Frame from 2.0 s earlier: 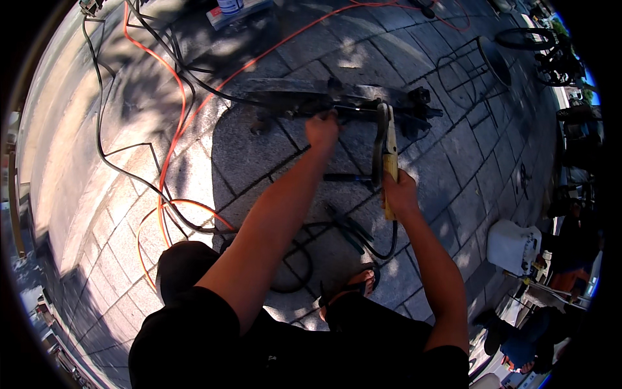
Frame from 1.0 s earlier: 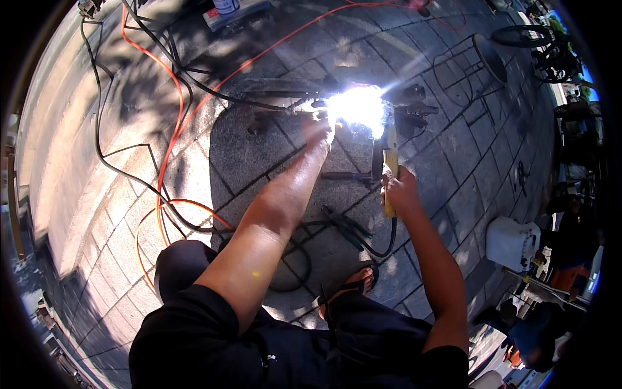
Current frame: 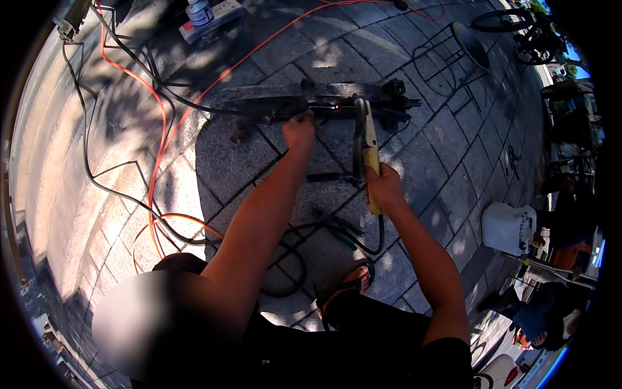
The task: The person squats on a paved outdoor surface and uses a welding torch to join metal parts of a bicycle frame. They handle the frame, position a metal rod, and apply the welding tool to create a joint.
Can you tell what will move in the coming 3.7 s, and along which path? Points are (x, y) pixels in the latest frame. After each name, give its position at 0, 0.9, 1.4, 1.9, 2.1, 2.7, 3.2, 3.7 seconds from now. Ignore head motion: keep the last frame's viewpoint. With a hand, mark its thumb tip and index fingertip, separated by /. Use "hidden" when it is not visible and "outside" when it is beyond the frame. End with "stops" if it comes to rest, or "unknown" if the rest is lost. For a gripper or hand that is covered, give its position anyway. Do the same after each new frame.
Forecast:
yellow welding electrode holder: (371, 151) (372, 151) (379, 153) (396, 169) (397, 170) (401, 172) (386, 162) (376, 155)
left hand: (311, 111)/(312, 114) (314, 109)/(316, 114) (310, 111)/(311, 115) (309, 111)/(309, 114) (311, 109)/(310, 115) (329, 120)/(334, 137) (444, 119)/(483, 87) outside
right hand: (365, 165)/(365, 171) (366, 164)/(367, 175) (372, 168)/(372, 173) (388, 183)/(386, 186) (389, 184)/(387, 187) (391, 186)/(388, 188) (382, 179)/(381, 183) (369, 167)/(368, 176)

